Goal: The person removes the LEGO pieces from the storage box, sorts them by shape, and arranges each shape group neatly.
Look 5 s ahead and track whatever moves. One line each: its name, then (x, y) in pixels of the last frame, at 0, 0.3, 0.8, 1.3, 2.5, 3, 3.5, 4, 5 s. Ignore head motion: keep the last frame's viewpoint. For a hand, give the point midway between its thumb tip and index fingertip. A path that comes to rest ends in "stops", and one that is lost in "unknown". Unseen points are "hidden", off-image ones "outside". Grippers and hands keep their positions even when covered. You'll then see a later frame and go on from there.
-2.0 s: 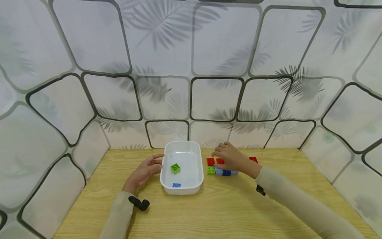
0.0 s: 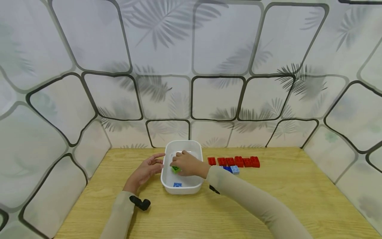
lime green square LEGO brick: (176, 169) (176, 169) (177, 170) (180, 171) (187, 165) (202, 159) (222, 157) (240, 162) (246, 171)
right hand: (174, 170) (175, 170) (175, 171) (179, 170) (188, 165) (203, 160) (223, 158) (241, 162) (248, 172)

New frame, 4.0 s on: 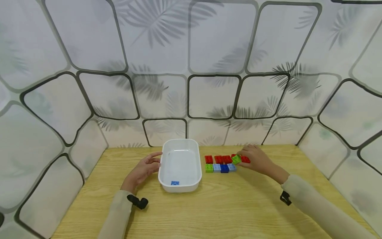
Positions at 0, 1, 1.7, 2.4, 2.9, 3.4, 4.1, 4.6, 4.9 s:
lime green square LEGO brick: (236, 160) (243, 169) (241, 168) stops
right hand: (237, 160) (244, 170) (244, 170) (242, 170) (241, 169) (241, 169) (239, 168) (237, 164) (228, 158)

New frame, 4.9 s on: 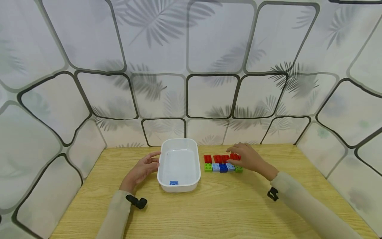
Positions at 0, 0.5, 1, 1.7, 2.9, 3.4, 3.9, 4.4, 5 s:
light blue square LEGO brick: (174, 183) (174, 183) (174, 183) (174, 183) (172, 182) (175, 177) (175, 176) (175, 175) (181, 167)
right hand: (227, 158) (201, 157) (181, 168) (173, 182) (171, 183) (175, 177) (173, 179) (174, 177) (180, 167)

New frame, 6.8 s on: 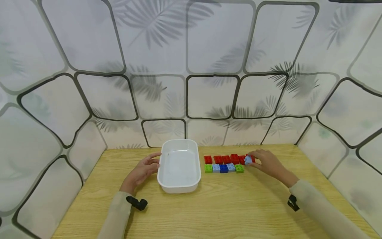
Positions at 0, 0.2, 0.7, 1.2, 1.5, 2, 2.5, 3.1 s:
light blue square LEGO brick: (248, 160) (249, 162) (249, 167) (250, 168) (251, 168) (249, 167) stops
right hand: (248, 161) (248, 163) (248, 168) (251, 168) (252, 169) (250, 169) stops

